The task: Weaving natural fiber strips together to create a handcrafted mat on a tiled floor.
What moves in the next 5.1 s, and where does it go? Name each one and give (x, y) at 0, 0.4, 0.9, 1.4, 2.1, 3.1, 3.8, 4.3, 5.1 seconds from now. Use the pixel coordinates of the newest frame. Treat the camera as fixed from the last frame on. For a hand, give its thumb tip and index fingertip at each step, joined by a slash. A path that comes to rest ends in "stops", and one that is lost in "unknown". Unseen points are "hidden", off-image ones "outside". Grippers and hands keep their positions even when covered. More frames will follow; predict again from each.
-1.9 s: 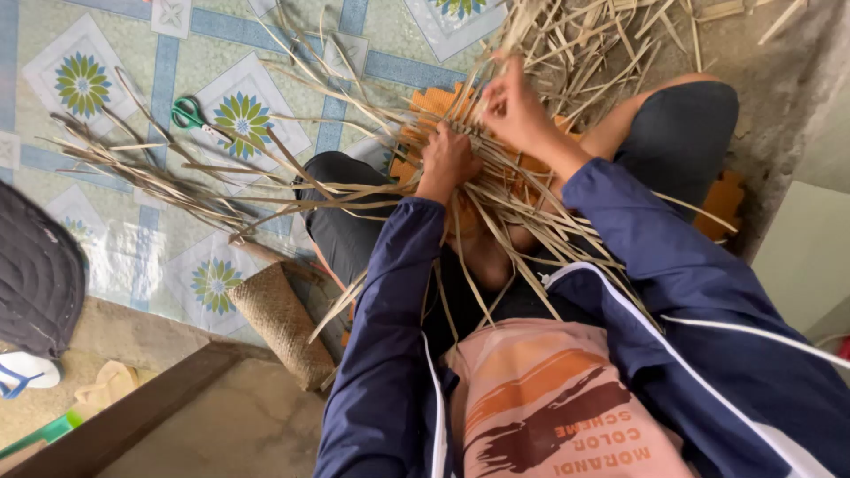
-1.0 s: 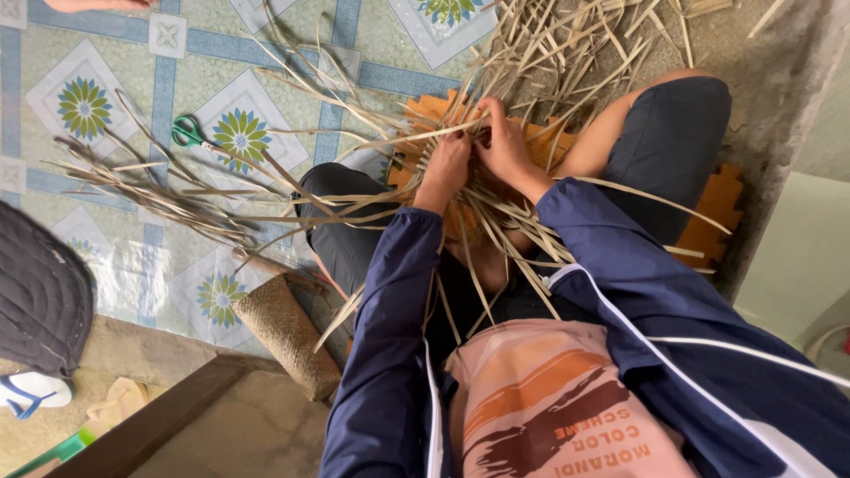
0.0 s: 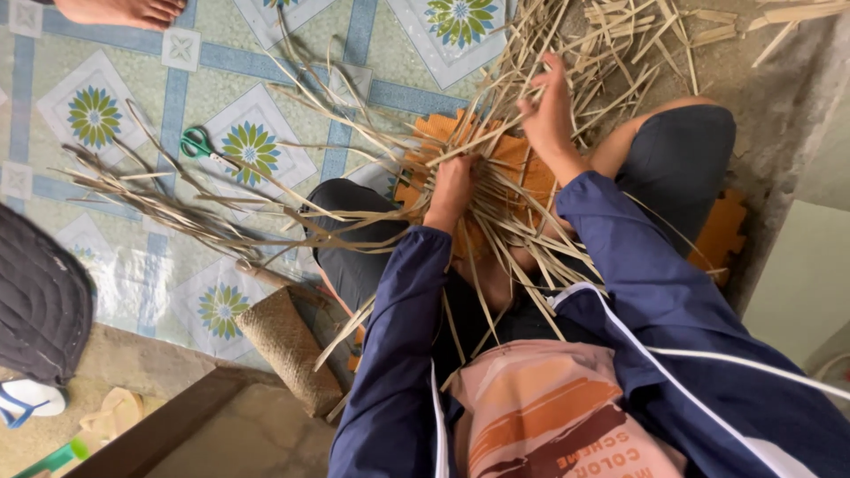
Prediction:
left hand: (476, 168)/(482, 154) (479, 164)/(482, 151) (479, 171)/(486, 157) (478, 159)/(484, 152) (477, 150)/(478, 144) (469, 168)/(477, 158) (473, 169)/(480, 155) (470, 172)/(483, 160) (488, 169)/(480, 151)
right hand: (525, 102)/(545, 54) (482, 150)/(489, 145) (491, 128)/(500, 107) (491, 144)/(490, 142) (481, 163)/(489, 161) unknown

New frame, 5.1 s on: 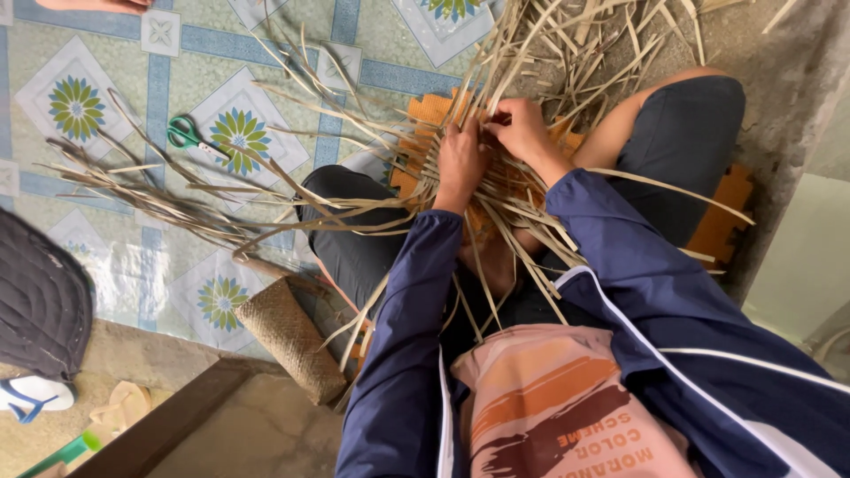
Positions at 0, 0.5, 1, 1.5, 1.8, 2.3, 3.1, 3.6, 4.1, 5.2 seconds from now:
partly woven mat of dried fiber strips: (478, 162) (471, 163) (470, 163) (470, 170) (467, 176) (448, 168) (428, 183) (417, 191) (423, 191) (400, 198)
left hand: (484, 148)/(474, 129) (481, 142)/(474, 130) (473, 142)/(474, 134) (468, 139)/(475, 133) (467, 125)/(478, 97) (460, 197)/(445, 165) (446, 180)/(440, 178) (425, 182)/(413, 152) (429, 175)/(415, 146) (388, 199)/(378, 198)
right hand: (483, 126)/(486, 116) (482, 139)/(481, 131) (486, 154)/(485, 154) (489, 177)/(479, 156) (476, 188)/(465, 161) (466, 164)/(450, 154) (412, 142)/(406, 134) (415, 145)/(413, 143) (425, 146)/(421, 144) (423, 190)/(404, 157)

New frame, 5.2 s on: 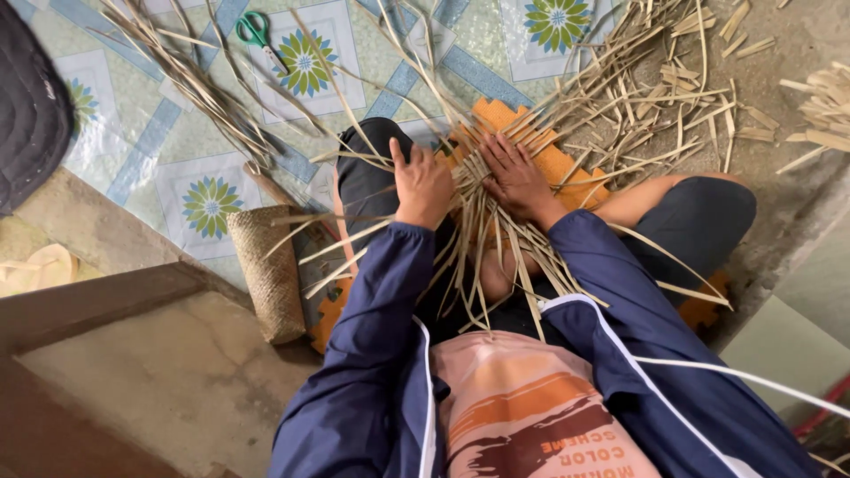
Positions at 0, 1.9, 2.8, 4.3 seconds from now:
partly woven mat of dried fiber strips: (473, 175) (693, 178) (693, 178) (512, 156)
left hand: (447, 177)/(436, 172) (518, 126)/(529, 85) (669, 96)/(683, 88) (518, 131)/(515, 137)
right hand: (480, 182)/(477, 146) (629, 160)/(655, 145) (684, 113)/(696, 103) (526, 146)/(527, 142)

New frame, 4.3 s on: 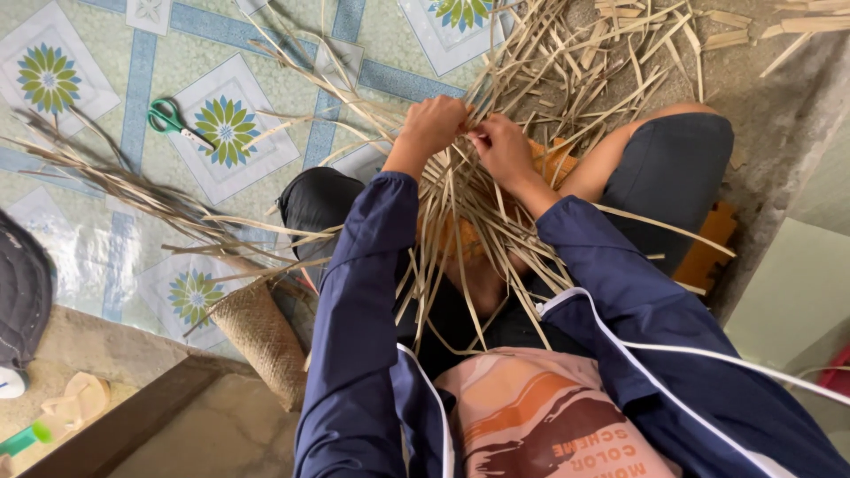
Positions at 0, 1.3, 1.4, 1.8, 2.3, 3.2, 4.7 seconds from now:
left hand: (460, 126)/(460, 132) (460, 122)/(455, 107) (460, 118)/(458, 109) (466, 131)/(468, 132) (476, 134)/(482, 114) (474, 126)/(482, 128) (472, 161)/(472, 160)
right hand: (472, 141)/(472, 135) (471, 146)/(466, 142) (472, 143)/(465, 141) (464, 157)/(474, 146) (471, 145)/(474, 139) (476, 145)/(475, 140) (469, 115)/(484, 121)

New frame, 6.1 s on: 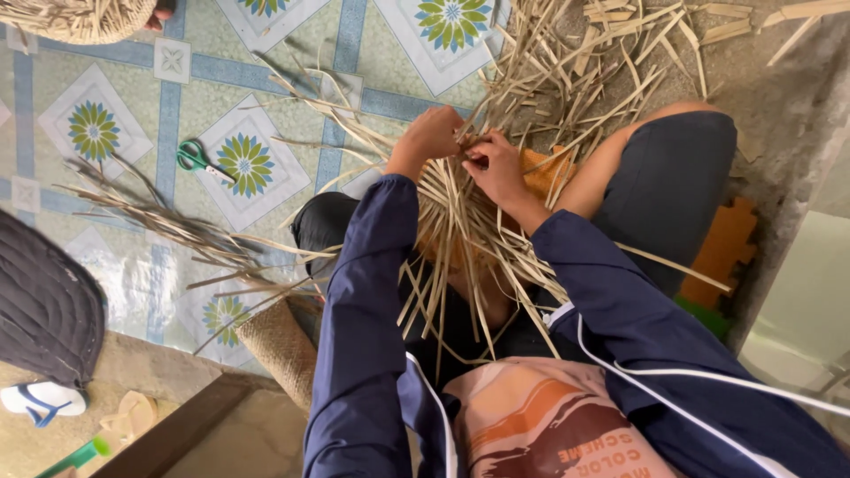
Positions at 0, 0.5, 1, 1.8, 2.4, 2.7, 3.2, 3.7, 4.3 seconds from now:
partly woven mat of dried fiber strips: (449, 183) (446, 184) (447, 189) (446, 194) (440, 196) (442, 195) (441, 200) stops
left hand: (456, 145)/(458, 137) (455, 149)/(453, 144) (455, 159)/(452, 152) (463, 166)/(457, 150) (462, 163)/(457, 149) (461, 162)/(457, 146) (452, 156)/(450, 150) (455, 162)/(453, 153) (446, 167)/(446, 160)
right hand: (461, 164)/(465, 153) (462, 179)/(466, 151) (466, 162)/(467, 157) (462, 157)/(462, 152) (458, 183)/(456, 173) (455, 168)/(457, 160) (454, 177)/(457, 167) (455, 172)/(456, 163) (456, 169)/(455, 164)

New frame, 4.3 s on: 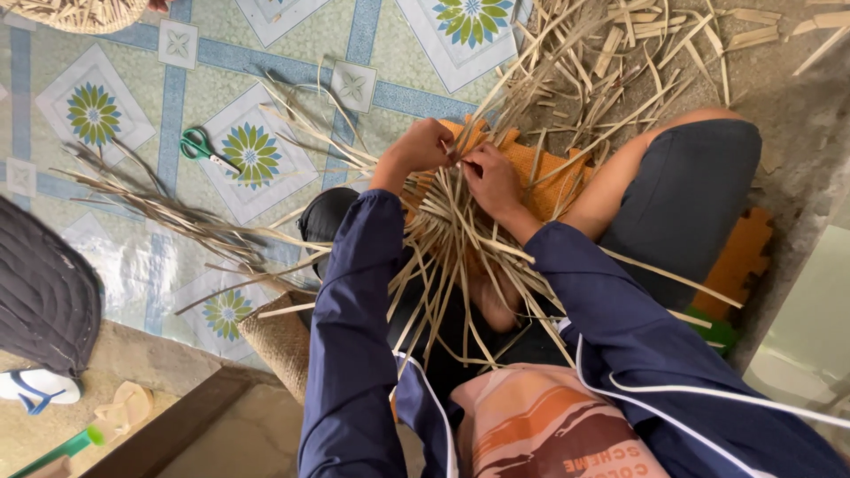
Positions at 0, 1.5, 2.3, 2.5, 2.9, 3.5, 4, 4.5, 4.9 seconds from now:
left hand: (451, 164)/(450, 156) (455, 161)/(451, 154) (440, 160)/(444, 155) (440, 159)/(443, 154) (446, 160)/(450, 154) (445, 157)/(451, 151) (449, 158)/(455, 143) (459, 158)/(453, 163) (469, 175)/(449, 170)
right hand: (461, 165)/(460, 161) (447, 145)/(458, 142) (445, 181)/(446, 164) (445, 183)/(443, 164) (451, 158)/(452, 157) (452, 158)/(451, 154) (451, 151)/(458, 150) (455, 194)/(462, 180) (479, 172)/(491, 149)

